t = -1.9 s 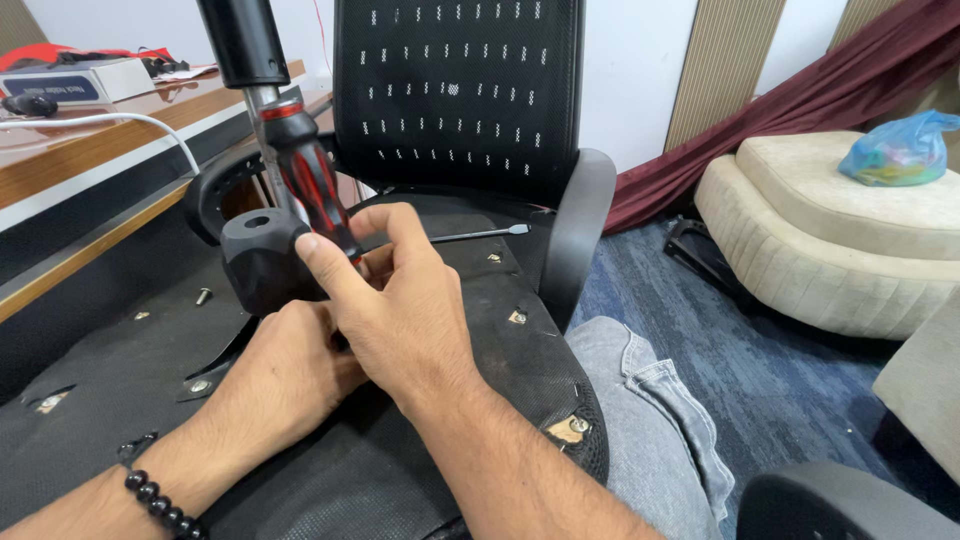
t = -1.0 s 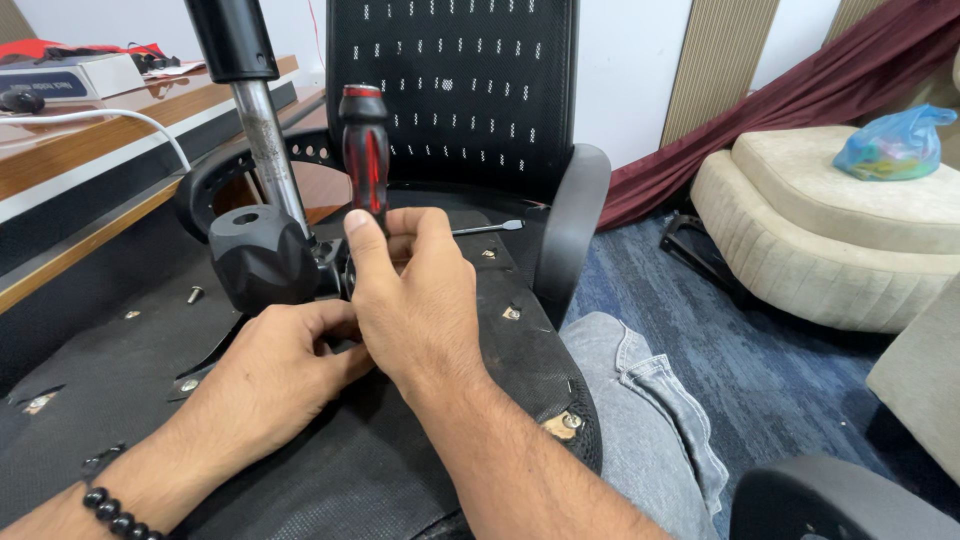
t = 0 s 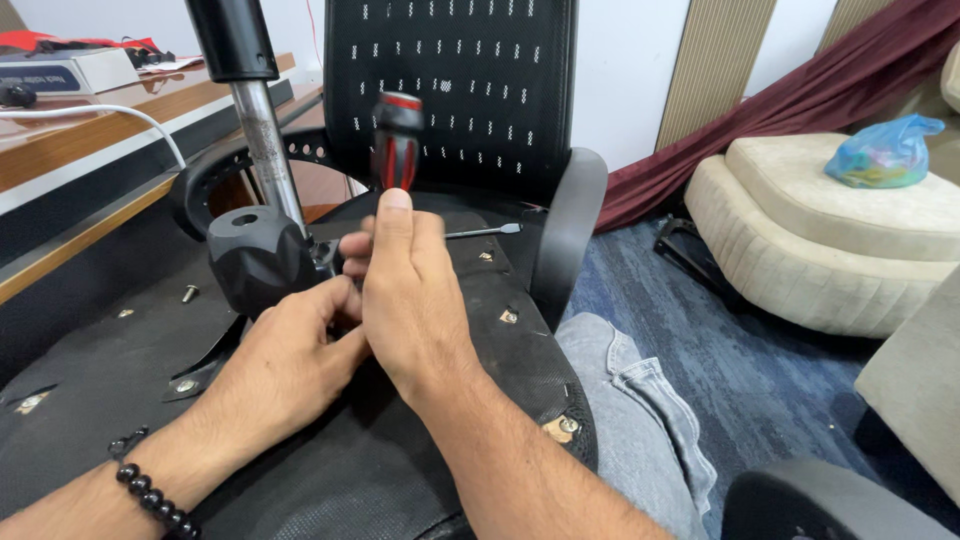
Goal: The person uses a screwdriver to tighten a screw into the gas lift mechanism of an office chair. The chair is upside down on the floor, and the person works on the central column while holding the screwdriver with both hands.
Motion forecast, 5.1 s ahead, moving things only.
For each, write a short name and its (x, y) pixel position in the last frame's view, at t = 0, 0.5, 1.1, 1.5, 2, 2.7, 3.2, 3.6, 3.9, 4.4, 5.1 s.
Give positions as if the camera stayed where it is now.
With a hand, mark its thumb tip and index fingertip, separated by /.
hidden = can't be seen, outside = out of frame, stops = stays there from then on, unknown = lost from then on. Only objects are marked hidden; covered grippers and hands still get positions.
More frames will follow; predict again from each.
red and black screwdriver: (396, 165) (347, 177) (325, 125) (275, 156) (304, 155) (341, 155) (314, 160) (322, 139) (260, 154) (314, 121) (295, 132)
left hand: (381, 326)/(367, 342) (379, 334)/(374, 366) (394, 327)/(380, 342) (398, 329)/(370, 349) (388, 326)/(373, 348) (374, 348)/(344, 377) (364, 348)/(329, 390) (360, 346)/(330, 377) (353, 345)/(341, 356) (354, 350)/(321, 393) (370, 343)/(349, 360)
right hand: (403, 194)/(366, 227) (387, 180)/(346, 283) (273, 51)/(272, 147) (255, 60)/(257, 169) (273, 22)/(285, 150) (273, 76)/(286, 198) (227, 83)/(289, 170) (260, 104)/(282, 178) (194, 124)/(205, 214) (275, 80)/(256, 140) (224, 86)/(263, 138)

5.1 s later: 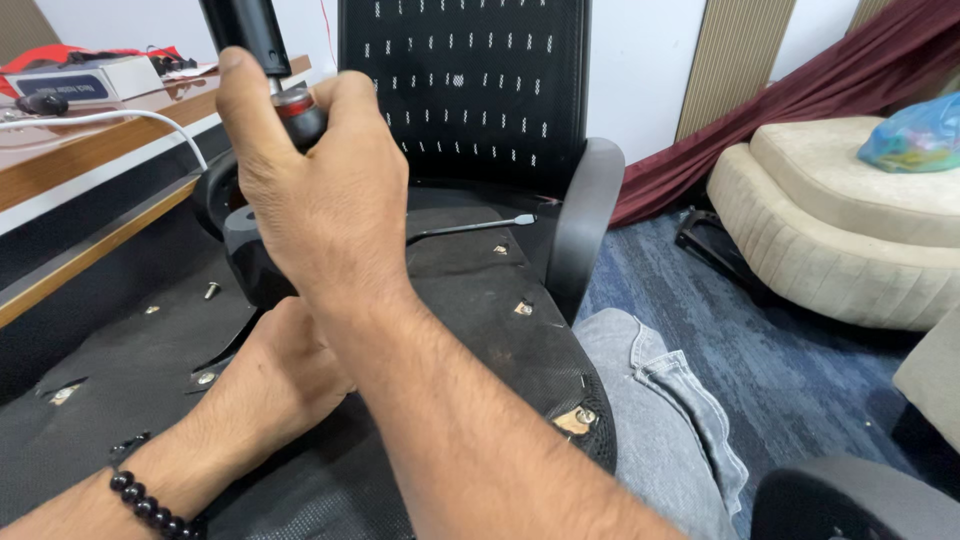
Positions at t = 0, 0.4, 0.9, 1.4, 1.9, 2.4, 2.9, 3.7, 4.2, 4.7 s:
red and black screwdriver: (303, 126) (373, 258) (349, 211) (323, 160) (318, 145) (303, 114) (385, 167) (367, 159) (376, 174) (351, 176)
left hand: (382, 337)/(361, 353) (390, 293)/(414, 291) (390, 296)/(389, 327) (373, 316)/(367, 349) (385, 320)/(376, 348) (388, 326)/(385, 348) (400, 331)/(388, 345) (390, 341)/(372, 353) (387, 337)/(378, 353) (387, 345)/(370, 361)
right hand: (230, 78)/(272, 132) (339, 37)/(323, 92) (353, 51)/(317, 137) (276, 113)/(294, 188) (356, 121)/(331, 230) (309, 145)/(342, 187) (362, 161)/(375, 198) (369, 175)/(354, 170) (347, 218)/(348, 237) (332, 197)/(371, 196)

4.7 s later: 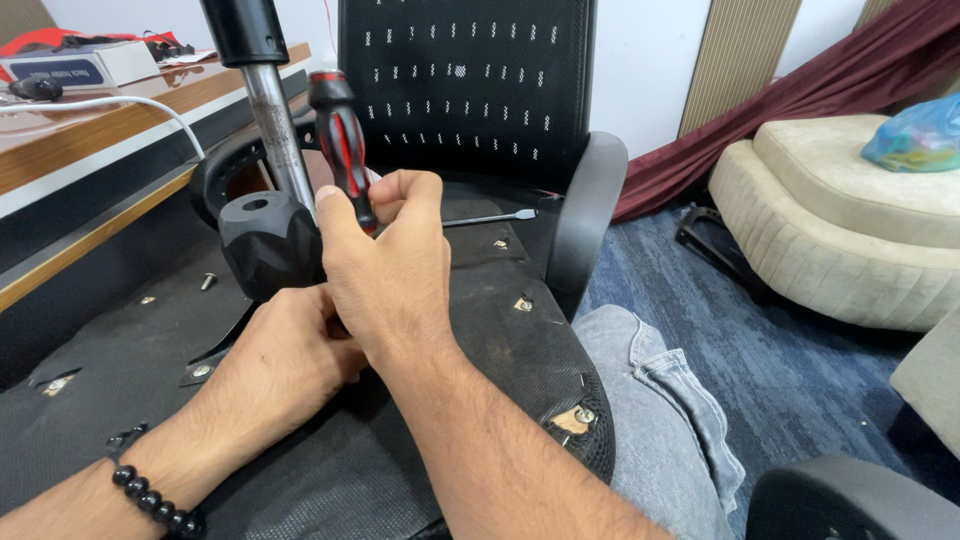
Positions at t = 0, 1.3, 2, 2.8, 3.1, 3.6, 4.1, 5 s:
red and black screwdriver: (348, 168) (353, 168) (351, 164) (352, 135) (355, 148) (386, 175) (391, 182) (378, 177)
left hand: (384, 340)/(366, 356) (386, 343)/(363, 359) (378, 341)/(357, 367) (382, 327)/(364, 356) (382, 327)/(362, 360) (377, 329)/(368, 351) (372, 328)/(362, 346) (382, 316)/(379, 332)
right hand: (328, 190)/(369, 189) (330, 184)/(374, 187) (326, 175)/(381, 172) (336, 149)/(366, 168) (342, 160)/(376, 176) (339, 175)/(379, 195) (343, 190)/(383, 206) (343, 205)/(386, 216)

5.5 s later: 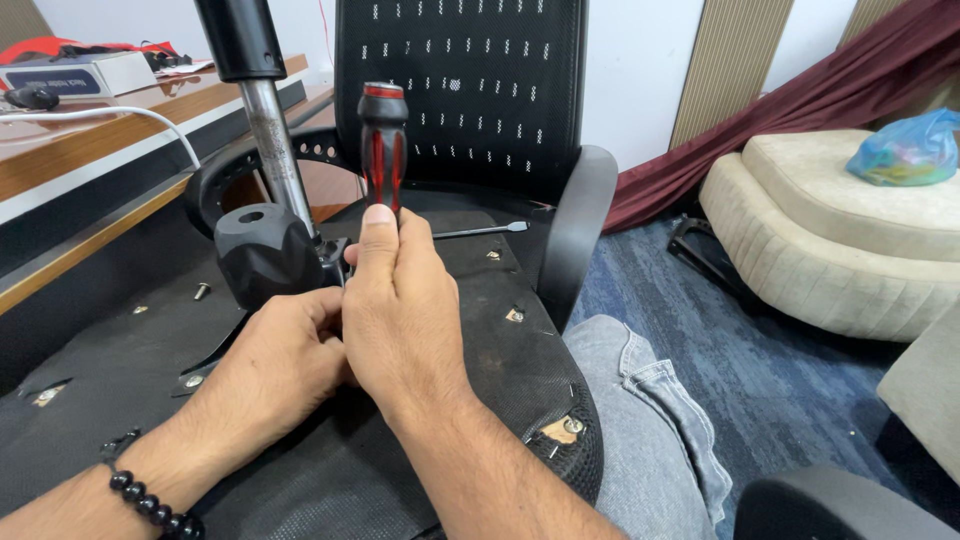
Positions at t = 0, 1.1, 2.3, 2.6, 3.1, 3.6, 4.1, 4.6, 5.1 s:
red and black screwdriver: (384, 172) (317, 201) (363, 186) (376, 192) (389, 188) (374, 179) (399, 198) (354, 188) (388, 195)
left hand: (365, 347)/(374, 346) (369, 348)/(346, 365) (369, 335)/(367, 361) (368, 336)/(372, 351) (373, 331)/(374, 357) (376, 326)/(380, 351) (376, 336)/(365, 367) (378, 336)/(373, 356) (381, 341)/(372, 356)
right hand: (381, 217)/(369, 229) (313, 262)/(348, 222) (349, 239)/(348, 246) (342, 243)/(381, 249) (366, 227)/(378, 231) (376, 235)/(378, 231) (353, 240)/(367, 256) (340, 238)/(367, 239) (348, 237)/(395, 238)

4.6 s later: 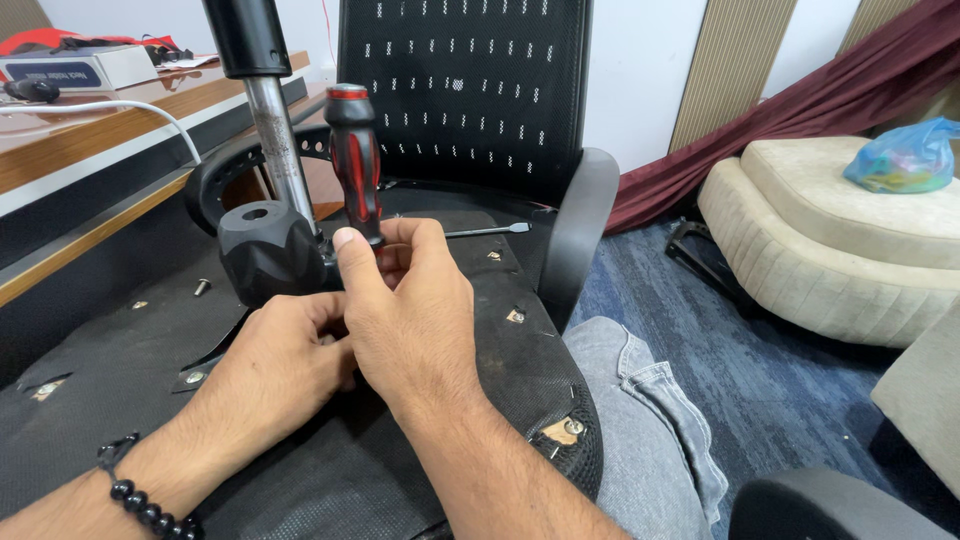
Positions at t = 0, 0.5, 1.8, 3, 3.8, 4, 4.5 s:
red and black screwdriver: (360, 187) (393, 195) (354, 187) (370, 181) (379, 170) (367, 190) (367, 195)
right hand: (345, 238)/(371, 239) (354, 236)/(400, 238) (345, 244)/(378, 234) (352, 221)/(372, 230) (365, 214)/(377, 229) (331, 233)/(349, 262) (333, 217)/(358, 246)

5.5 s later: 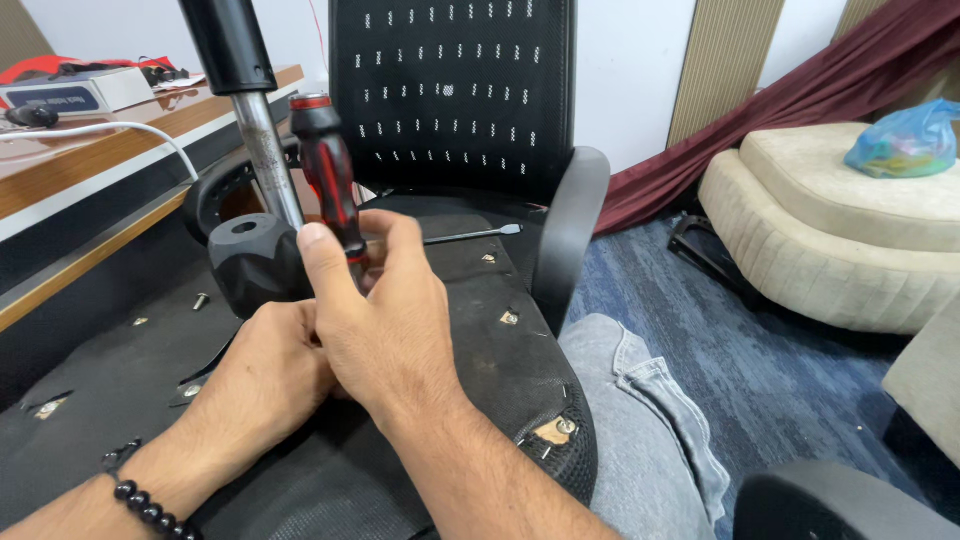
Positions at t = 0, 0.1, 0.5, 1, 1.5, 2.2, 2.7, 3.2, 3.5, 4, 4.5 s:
red and black screwdriver: (334, 198) (326, 200) (331, 188) (352, 183) (343, 183) (361, 181) (344, 192) (348, 190) (333, 177) (276, 198) (309, 204)
left hand: (363, 342)/(351, 366) (355, 351)/(351, 366) (364, 342)/(357, 368) (360, 346)/(378, 355) (367, 340)/(374, 359) (366, 345)/(370, 359) (359, 351)/(362, 358) (358, 349)/(370, 353) (363, 360)/(373, 356) (354, 362)/(365, 362) (358, 350)/(366, 354)
right hand: (318, 243)/(361, 232) (315, 250)/(357, 246) (327, 235)/(349, 238) (346, 227)/(360, 224) (344, 234)/(366, 238) (347, 236)/(361, 232) (314, 247)/(368, 236) (350, 235)/(379, 227) (334, 214)/(351, 233) (307, 242)/(340, 228) (295, 260)/(355, 251)

